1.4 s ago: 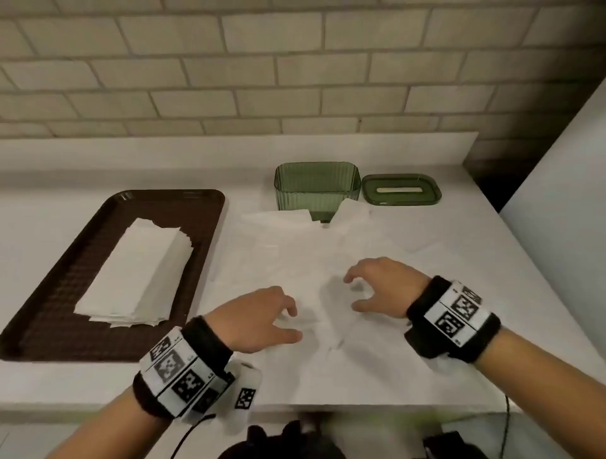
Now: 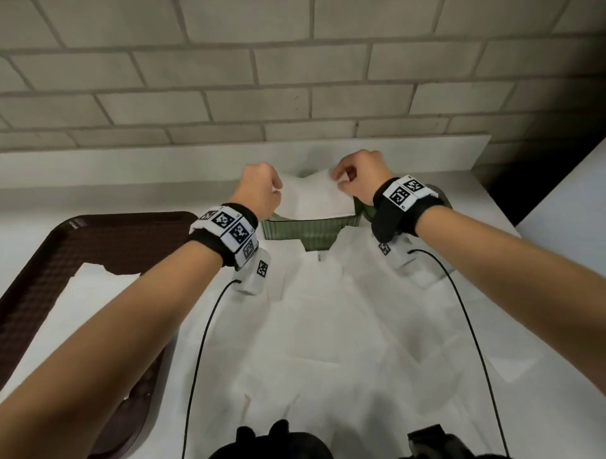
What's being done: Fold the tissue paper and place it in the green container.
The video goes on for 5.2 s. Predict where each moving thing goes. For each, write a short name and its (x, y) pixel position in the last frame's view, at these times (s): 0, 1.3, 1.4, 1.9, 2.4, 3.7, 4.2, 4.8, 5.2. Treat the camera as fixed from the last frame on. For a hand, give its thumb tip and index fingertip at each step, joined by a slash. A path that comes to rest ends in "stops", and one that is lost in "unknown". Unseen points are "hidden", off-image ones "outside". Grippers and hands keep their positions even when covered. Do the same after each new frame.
folded white tissue: (317, 322) (296, 219) (298, 190) (303, 201) (306, 213) hidden hidden hidden hidden
folded white tissue: hidden hidden hidden hidden hidden (308, 203) (318, 211) stops
left hand: (273, 190)/(277, 188) (293, 271)/(284, 255) (276, 229)/(266, 220) (263, 201)/(275, 199) (288, 263)/(281, 261) (280, 197)/(261, 172) (283, 211)/(286, 211) (256, 181)/(279, 186) (279, 196)/(278, 184)
right hand: (344, 182)/(335, 182) (319, 193)/(318, 185) (334, 165)/(331, 159) (324, 201)/(341, 226) (319, 276)/(312, 265) (341, 191)/(338, 168) (368, 250)/(366, 250) (342, 154)/(339, 140) (345, 170)/(349, 161)

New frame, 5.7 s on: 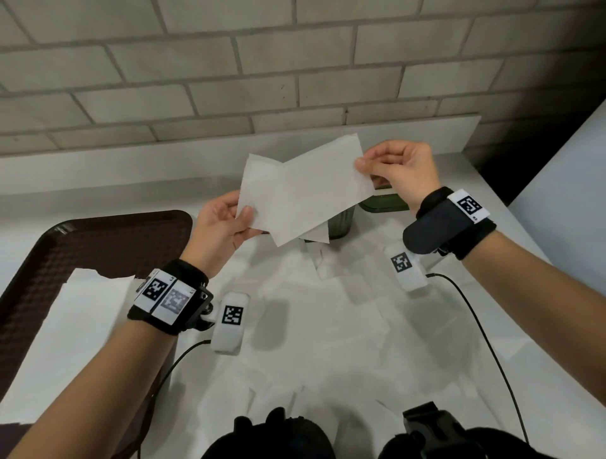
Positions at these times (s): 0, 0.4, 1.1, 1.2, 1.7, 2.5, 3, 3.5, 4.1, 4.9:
pair of folded white tissues: (305, 187) (267, 169) (294, 195) (289, 186) (292, 163) (302, 203) (302, 203) (302, 203) (302, 203) hidden
folded white tissue: hidden hidden hidden hidden hidden hidden (387, 298) (396, 300) (342, 169) (295, 196)
folded white tissue: hidden hidden hidden hidden hidden hidden hidden (307, 329) (294, 338) (283, 330)
left hand: (252, 212)/(263, 195) (249, 177)/(257, 120) (271, 189)/(274, 150) (263, 187)/(272, 143) (251, 175)/(260, 162) (281, 215)/(277, 217) (307, 316)/(321, 273) (306, 295)/(326, 285) (295, 299)/(292, 295) (281, 297)/(288, 286)
right hand: (356, 163)/(364, 161) (352, 133)/(364, 121) (310, 172)/(323, 137) (311, 176)/(329, 138) (331, 161)/(353, 134) (334, 192)/(337, 202) (386, 286)/(356, 252) (375, 261)/(374, 257) (374, 130)/(380, 118) (310, 190)/(323, 168)

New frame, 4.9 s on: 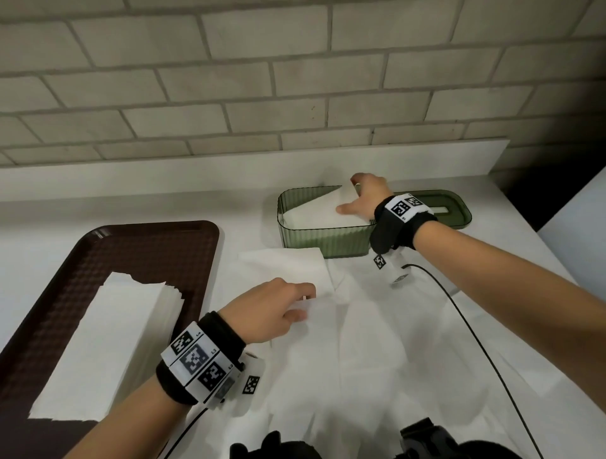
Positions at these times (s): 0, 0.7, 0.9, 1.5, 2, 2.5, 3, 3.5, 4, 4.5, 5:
folded white tissue: (305, 345) (328, 220) (329, 221) (327, 220) (327, 220) hidden hidden hidden hidden hidden hidden
folded white tissue: hidden hidden hidden (320, 340) (304, 334) (310, 210) (331, 211) (326, 220) (326, 220) hidden hidden
folded white tissue: hidden hidden hidden hidden hidden hidden hidden (305, 277) (300, 282) (310, 231) (321, 193)
left hand: (304, 312)/(311, 302) (311, 210)/(309, 220) (312, 221)/(307, 222) (307, 322)/(306, 286) (304, 304)/(289, 297) (301, 243)/(284, 218) (299, 214)/(304, 214) (290, 214)/(288, 218) (269, 275)/(277, 270) (281, 257)/(271, 235) (278, 181)/(276, 168)
right hand: (335, 207)/(348, 186) (340, 219)/(351, 213) (336, 223)/(346, 217) (354, 320)/(343, 293) (324, 293)/(320, 272) (334, 175)/(342, 176) (361, 206)/(366, 209) (350, 197)/(354, 199) (314, 280)/(312, 267) (333, 218)/(333, 212) (356, 180)/(359, 190)

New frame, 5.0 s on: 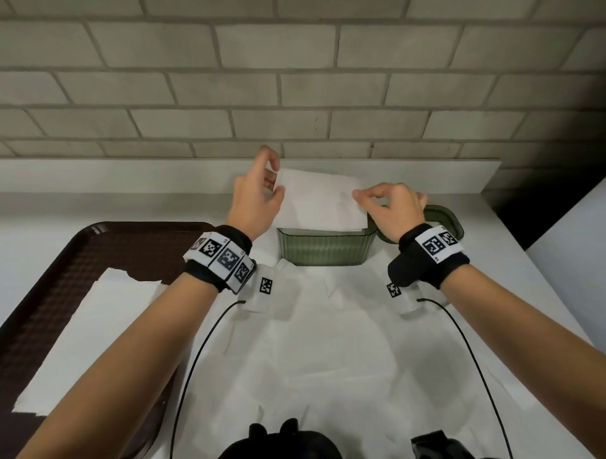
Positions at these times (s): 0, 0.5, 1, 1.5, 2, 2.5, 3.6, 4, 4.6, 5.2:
folded white tissue: (320, 201) (327, 222) (323, 227) (323, 227) (323, 227) hidden hidden hidden hidden hidden
folded white tissue: (317, 336) (317, 336) (317, 336) (298, 318) (326, 194) (321, 218) (311, 228) hidden hidden hidden
bunch of folded white tissues: hidden hidden hidden hidden (307, 341) (277, 330) (290, 284) (270, 262) (277, 235) (326, 214)
left hand: (280, 187)/(278, 174) (294, 219)/(299, 215) (265, 278)/(260, 274) (268, 330)/(249, 301) (264, 313)/(253, 307) (263, 322)/(257, 296) (244, 261)/(239, 258) (241, 246)/(241, 236) (242, 221)/(225, 200) (297, 206)/(299, 193)
right hand: (355, 190)/(357, 200) (344, 208)/(362, 239) (314, 305)/(309, 280) (301, 290)/(304, 280) (347, 195)/(358, 196) (337, 219)/(351, 208) (313, 269)/(317, 267) (287, 239)/(286, 242) (324, 245)/(331, 206) (352, 208)/(350, 209)

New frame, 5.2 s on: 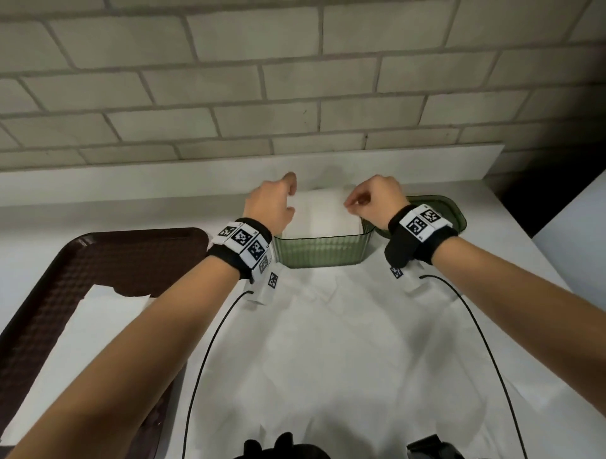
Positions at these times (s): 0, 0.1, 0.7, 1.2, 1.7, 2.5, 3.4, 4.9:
bunch of folded white tissues: (320, 213) (322, 215) (323, 225) stops
bunch of folded white tissues: hidden hidden hidden hidden (315, 372) (317, 352) (316, 342) (295, 301)
left hand: (289, 207)/(291, 193) (292, 214)/(296, 209) (294, 214)/(296, 219) (296, 231)/(292, 236) (286, 349)/(277, 327) (295, 338)/(280, 333) (275, 312)/(289, 303) (303, 305)/(272, 261)
right hand: (348, 205)/(345, 206) (349, 210)/(346, 214) (350, 215)/(349, 219) (315, 223)/(338, 247) (307, 351)/(293, 329) (336, 322)/(336, 308) (318, 298)/(301, 282) (298, 267)/(294, 246)

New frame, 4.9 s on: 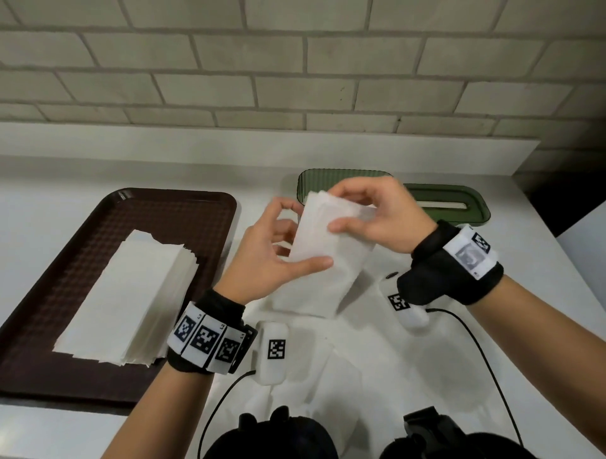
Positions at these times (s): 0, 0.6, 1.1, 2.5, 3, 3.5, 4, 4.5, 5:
bunch of folded white tissues: (322, 256) (327, 259) (328, 257) (323, 258) (330, 238) (348, 177) (349, 200) stops
left hand: (329, 259)/(303, 217) (317, 273)/(309, 257) (317, 259)/(312, 240) (306, 263)/(295, 236) (309, 246)/(300, 227) (311, 172)/(316, 167) (322, 183)/(320, 186) (330, 193)/(320, 209) (297, 324)/(292, 290)
right hand: (328, 226)/(326, 205) (351, 279)/(348, 250) (348, 237)/(344, 238) (351, 267)/(345, 242) (351, 238)/(353, 218) (384, 168)/(390, 147) (370, 182)/(375, 190) (366, 174)/(374, 204) (350, 347)/(348, 311)

